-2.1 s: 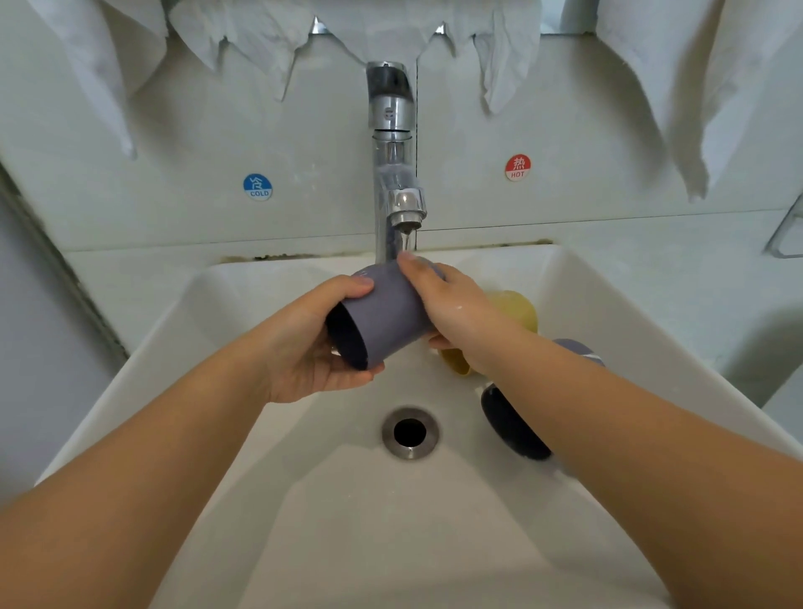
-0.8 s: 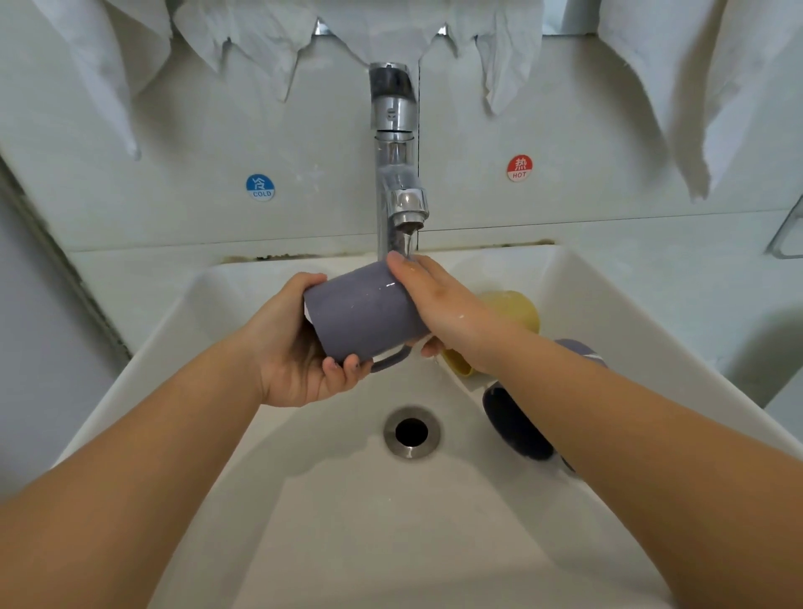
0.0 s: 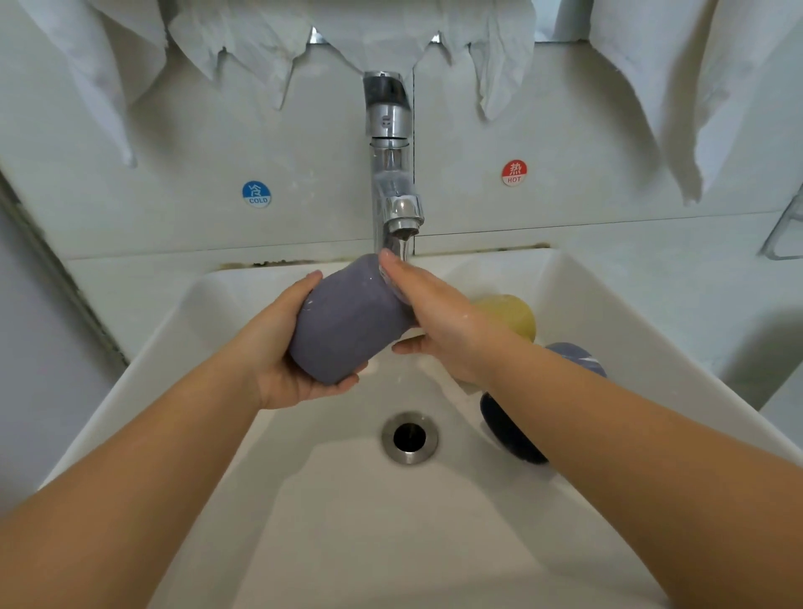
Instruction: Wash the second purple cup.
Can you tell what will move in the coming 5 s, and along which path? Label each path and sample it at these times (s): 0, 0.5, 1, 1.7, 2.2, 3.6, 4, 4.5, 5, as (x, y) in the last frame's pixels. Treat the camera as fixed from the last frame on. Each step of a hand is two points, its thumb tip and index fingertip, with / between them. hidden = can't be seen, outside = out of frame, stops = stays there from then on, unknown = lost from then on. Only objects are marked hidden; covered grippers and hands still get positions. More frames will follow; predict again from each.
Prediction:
purple cup with handle: (351, 318) (346, 310) (354, 311) (381, 317) (415, 303) (404, 327) (389, 328) stops
left hand: (330, 277)/(355, 311) (331, 281)/(358, 301) (334, 294)/(352, 298) (330, 260)/(329, 287) (427, 268)/(400, 260) (393, 276)/(387, 272) (378, 276)/(375, 274) stops
right hand: (373, 257)/(366, 268) (368, 269)/(364, 268) (396, 272)/(370, 278) (399, 250)/(388, 282) (416, 248)/(432, 276) (408, 247)/(413, 278) (377, 278)/(396, 286) (393, 269)/(398, 285) (388, 270)/(397, 289)

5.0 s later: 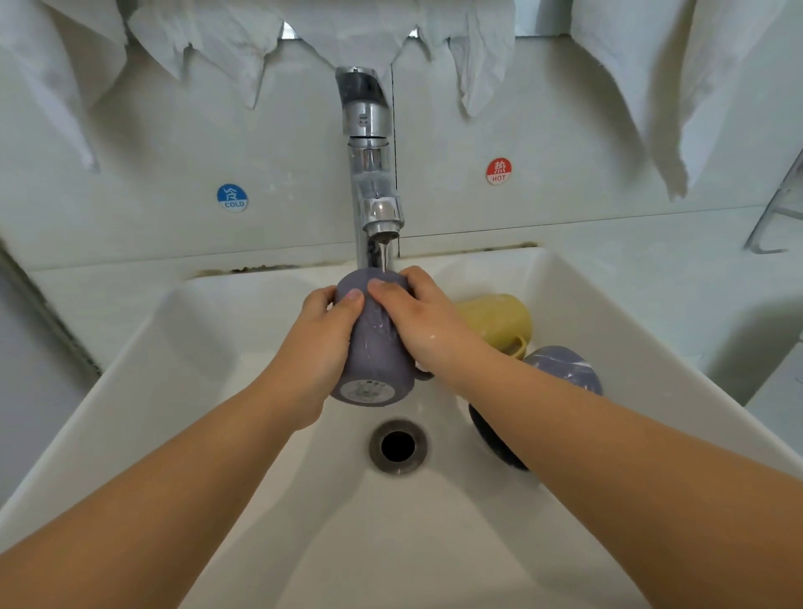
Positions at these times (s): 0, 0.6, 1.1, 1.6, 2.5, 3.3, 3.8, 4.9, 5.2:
purple cup with handle: (373, 339) (375, 332) (361, 337) (339, 336) (345, 329) (350, 329) (333, 326) (351, 335) (353, 331)
left hand: (355, 285)/(357, 282) (339, 289)/(364, 293) (383, 301)/(397, 319) (351, 281)/(361, 296) (344, 262)/(354, 285) (354, 271)/(360, 275) (355, 300)/(352, 276) (371, 291)/(337, 297) (375, 292)/(339, 283)
right hand: (370, 274)/(380, 294) (382, 263)/(386, 294) (398, 278)/(376, 280) (364, 287)/(373, 299) (373, 275)/(381, 292) (368, 255)/(393, 285) (374, 267)/(387, 296) (383, 289)/(383, 288) (385, 288)/(397, 289)

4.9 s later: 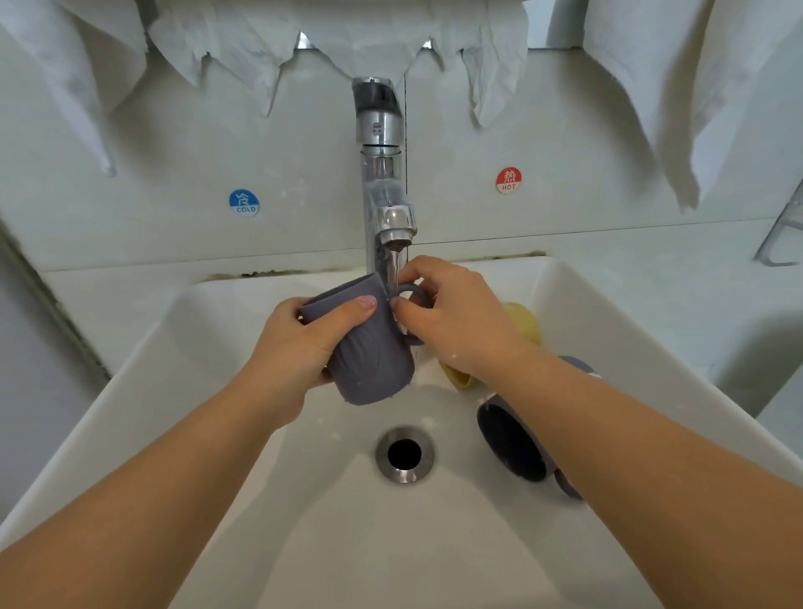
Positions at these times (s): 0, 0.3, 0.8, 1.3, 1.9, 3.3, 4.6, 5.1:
purple cup with handle: (361, 342) (363, 337) (362, 332) (369, 334) (377, 335) (366, 333) (360, 323) (376, 328)
left hand: (382, 298)/(347, 303) (387, 299)/(350, 289) (372, 286)/(351, 287) (380, 287)/(357, 292) (384, 282)/(366, 292) (357, 283)/(366, 305) (386, 388)/(366, 296) (393, 390)/(389, 295)
right hand: (393, 297)/(394, 295) (396, 295)/(407, 296) (391, 285)/(399, 291) (395, 279)/(406, 292) (402, 257)/(410, 278) (398, 252)/(397, 302) (376, 348)/(383, 353) (389, 342)/(401, 350)

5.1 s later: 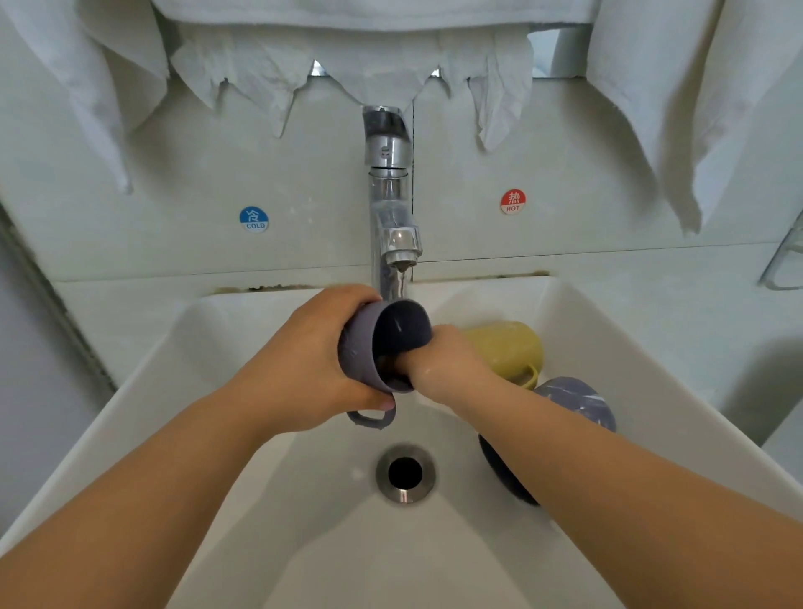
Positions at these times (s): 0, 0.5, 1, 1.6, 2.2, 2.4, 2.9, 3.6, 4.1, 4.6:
purple cup with handle: (379, 345) (378, 342) (377, 336) (372, 336) (369, 365) (367, 373) (376, 335) (376, 350) (369, 352) (350, 366)
left hand: (394, 408)/(393, 313) (399, 401)/(392, 308) (397, 396)/(381, 299) (394, 396)/(383, 307) (378, 418)/(401, 331) (381, 427)/(404, 343) (374, 371)/(330, 373) (350, 348)/(311, 372) (347, 357)/(313, 397) (322, 319)/(318, 336)
right hand: (391, 359)/(403, 367) (393, 355)/(403, 364) (384, 355)/(391, 363) (390, 345)/(398, 350) (386, 330)/(391, 341) (394, 358)/(390, 360) (418, 345)/(412, 353) (400, 368)/(396, 368) (397, 343)/(399, 333) (406, 366)/(402, 373)

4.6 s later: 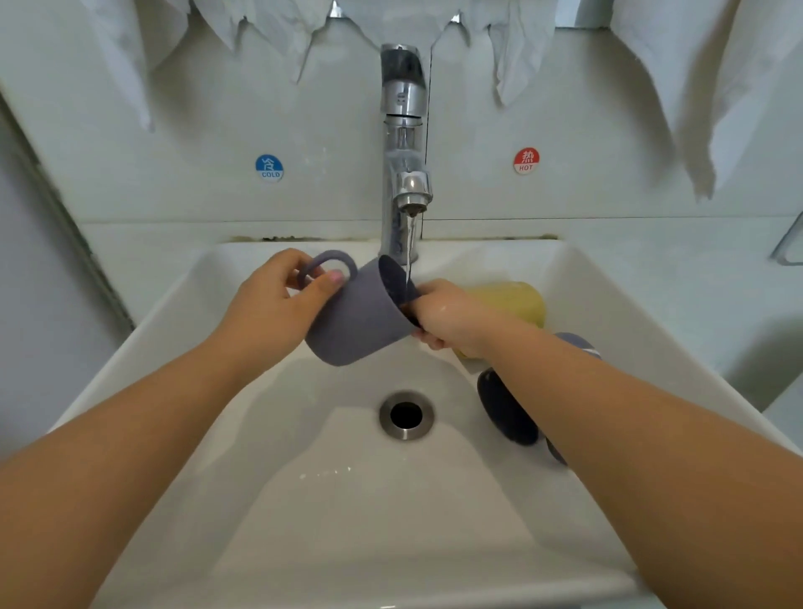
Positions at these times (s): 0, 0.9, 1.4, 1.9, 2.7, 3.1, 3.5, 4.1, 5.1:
purple cup with handle: (359, 311) (386, 315) (379, 316) (371, 292) (366, 288) (381, 314) (359, 285) (370, 304) (384, 313)
left hand: (334, 263)/(329, 281) (394, 368)/(367, 241) (386, 371)/(362, 235) (381, 345)/(360, 262) (373, 335)/(351, 249) (381, 358)/(382, 273) (368, 337)/(344, 251) (380, 357)/(377, 285) (382, 359)/(381, 279)
right hand: (411, 316)/(407, 322) (414, 304)/(420, 311) (394, 291)/(418, 311) (395, 298)/(414, 309) (372, 331)/(378, 339) (405, 276)/(420, 284) (370, 321)/(374, 344) (408, 300)/(405, 289) (392, 373)/(359, 364)

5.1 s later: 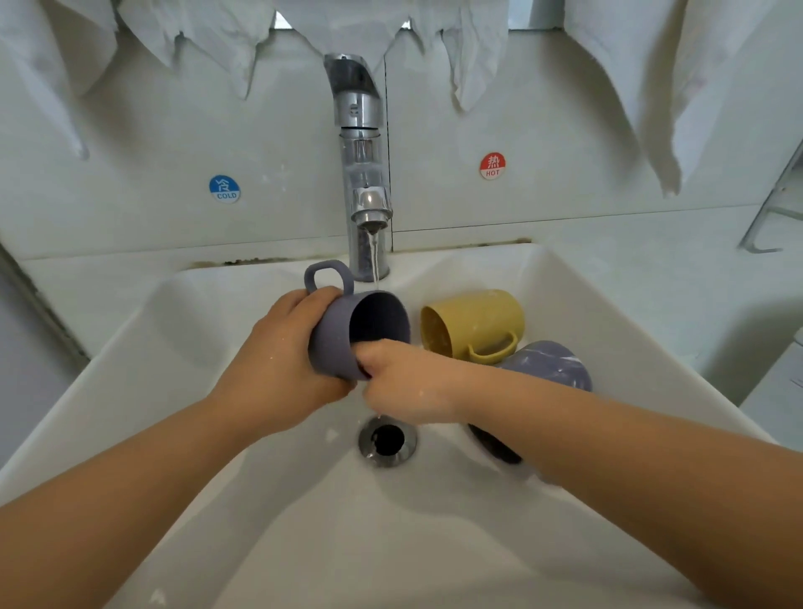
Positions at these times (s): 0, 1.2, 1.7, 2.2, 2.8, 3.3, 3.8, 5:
purple cup with handle: (355, 335) (352, 328) (347, 319) (331, 317) (341, 326) (333, 331) (351, 335) (353, 334)
left hand: (357, 383)/(350, 299) (352, 380)/(354, 297) (374, 377)/(331, 281) (348, 376)/(345, 278) (351, 384)/(358, 295) (342, 390)/(355, 299) (366, 399)/(375, 300) (367, 396)/(368, 298)
right hand: (366, 399)/(331, 392) (381, 388)/(352, 373) (350, 353)/(360, 360) (410, 351)/(344, 329) (369, 391)/(327, 364) (367, 395)/(352, 397) (366, 321)/(386, 328) (369, 297)/(363, 314)

